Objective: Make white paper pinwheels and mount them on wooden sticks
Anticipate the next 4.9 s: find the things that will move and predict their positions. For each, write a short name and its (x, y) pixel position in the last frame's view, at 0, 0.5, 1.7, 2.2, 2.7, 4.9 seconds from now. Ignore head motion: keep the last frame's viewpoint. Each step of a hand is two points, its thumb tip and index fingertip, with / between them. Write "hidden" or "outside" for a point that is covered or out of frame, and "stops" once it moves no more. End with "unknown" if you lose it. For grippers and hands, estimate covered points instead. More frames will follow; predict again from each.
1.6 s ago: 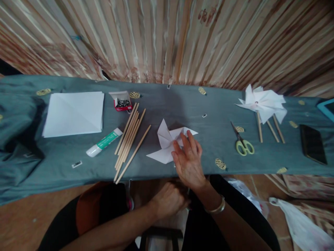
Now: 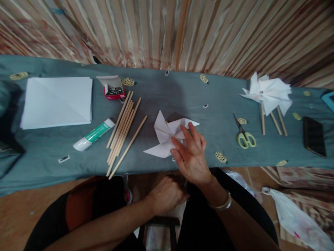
white paper pinwheel: (172, 136) (172, 137) (170, 133) (174, 132) (175, 138) (174, 144)
left hand: (188, 195)/(181, 196) (189, 196)/(181, 199) (190, 196)/(182, 199) (193, 198)/(185, 200) (196, 198)/(190, 199) (198, 203)/(191, 202)
right hand: (173, 150)/(170, 141) (175, 148)/(170, 140) (170, 145)/(169, 137) (181, 147)/(175, 133) (184, 147)/(176, 139) (179, 152)/(174, 143)

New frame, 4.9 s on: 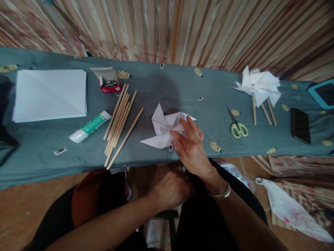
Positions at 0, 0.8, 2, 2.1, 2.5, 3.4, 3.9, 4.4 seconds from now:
white paper pinwheel: (169, 130) (169, 131) (165, 133) (164, 132) stops
left hand: (194, 189)/(188, 190) (193, 184)/(184, 187) (136, 140)/(139, 130) (139, 142)/(143, 133) (142, 143)/(134, 120) (107, 142)/(90, 114) (105, 141)/(93, 114) (107, 142)/(99, 115)
right hand: (174, 141)/(170, 134) (186, 133)/(188, 117) (178, 130)/(178, 118) (171, 129)/(170, 121) (143, 116)/(140, 117) (111, 82)/(114, 83) (112, 84)/(115, 81) (109, 84)/(116, 80)

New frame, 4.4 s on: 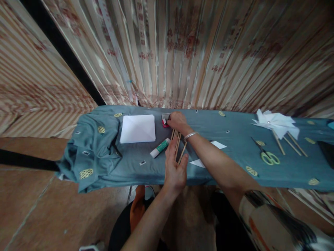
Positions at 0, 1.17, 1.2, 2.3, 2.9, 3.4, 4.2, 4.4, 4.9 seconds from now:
white paper pinwheel: (211, 151) (211, 151) (211, 151) (211, 151) (211, 151) (215, 152) (212, 153) (212, 153) (218, 156)
small metal thumbtack: hidden (193, 135) (195, 137) (226, 160) (231, 158) (228, 158) (232, 156) (232, 156) (224, 159)
left hand: (186, 154)/(176, 139) (189, 146)/(185, 141) (191, 147)/(187, 142) (229, 163)/(227, 163) (204, 157)/(191, 140) (206, 154)/(190, 139) (216, 156)/(199, 140) (216, 156)/(199, 140) (223, 158)/(204, 140)
right hand: (169, 121)/(170, 118) (194, 132)/(192, 132) (197, 136)/(195, 136) (228, 164)/(226, 161) (231, 159)/(230, 160) (228, 158)/(226, 158) (234, 158)/(231, 156) (234, 158)/(232, 158) (227, 160)/(225, 160)

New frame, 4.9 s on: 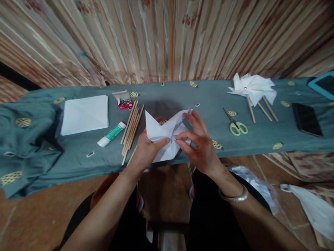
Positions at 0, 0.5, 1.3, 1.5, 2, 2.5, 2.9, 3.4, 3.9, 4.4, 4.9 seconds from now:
left hand: (172, 139)/(160, 120) (174, 140)/(164, 121) (174, 141)/(166, 124) (174, 141)/(165, 124) (175, 141)/(168, 126) (174, 141)/(165, 123) (173, 140)/(165, 123) (173, 141)/(165, 123) (172, 141)/(169, 132) (172, 142)/(170, 137) (173, 141)/(168, 137)
right hand: (178, 140)/(177, 141) (179, 140)/(177, 141) (178, 141)/(177, 143) (178, 141)/(177, 143) (178, 141)/(177, 143) (176, 142)/(175, 142) (175, 140)/(181, 126) (173, 141)/(195, 113) (172, 141)/(189, 116) (172, 140)/(185, 118) (172, 141)/(180, 119)

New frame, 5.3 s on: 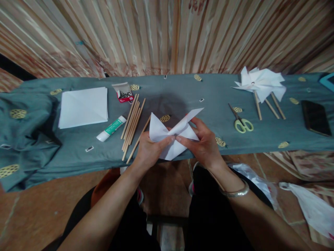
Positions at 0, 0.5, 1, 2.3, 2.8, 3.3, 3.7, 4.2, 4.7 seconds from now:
white paper pinwheel: (175, 135) (175, 135) (174, 136) (182, 154) (190, 151) (197, 171) (201, 170) (202, 167) (201, 165)
wooden stick: (139, 138) (139, 138) (139, 138) (152, 135) (164, 162) (162, 170) (167, 170) stops
left hand: (176, 136)/(171, 133) (176, 136)/(170, 135) (175, 137)/(170, 133) (162, 128)/(162, 124) (182, 148)/(179, 146) (181, 151)/(184, 153) (185, 154)/(179, 161) (184, 153)/(177, 158) (186, 153)/(175, 160)
right hand: (175, 136)/(182, 116) (175, 136)/(181, 121) (175, 137)/(181, 119) (188, 150)/(191, 128) (205, 149)/(218, 119) (210, 168)/(243, 132) (213, 165)/(249, 128) (212, 165)/(244, 125) (209, 161)/(240, 127)

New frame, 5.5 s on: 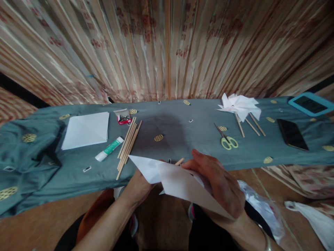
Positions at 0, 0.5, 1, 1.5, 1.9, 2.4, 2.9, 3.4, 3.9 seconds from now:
white paper pinwheel: (178, 181) (179, 181) (178, 182) (179, 178) (179, 162) (172, 160) (168, 159) stops
wooden stick: (156, 186) (156, 186) (156, 186) (156, 186) (157, 187) (152, 197) (150, 195) (150, 195) (151, 197)
small metal thumbtack: hidden hidden hidden hidden (180, 161) (173, 159) (169, 158) (169, 159) (169, 161)
left hand: (172, 171)/(166, 176) (172, 172)/(166, 177) (172, 174)/(165, 178) (172, 176)/(167, 177) (173, 175)/(172, 176) (172, 175)/(171, 172) (167, 175)/(167, 172) (169, 175)/(169, 171) (170, 177)/(170, 173)
right hand: (189, 178)/(197, 152) (190, 178)/(195, 151) (191, 182)/(195, 152) (190, 174)/(193, 147) (182, 162)/(184, 149) (173, 160)/(174, 151) (170, 161)/(170, 152) (171, 158)/(170, 151) (168, 163)/(170, 159)

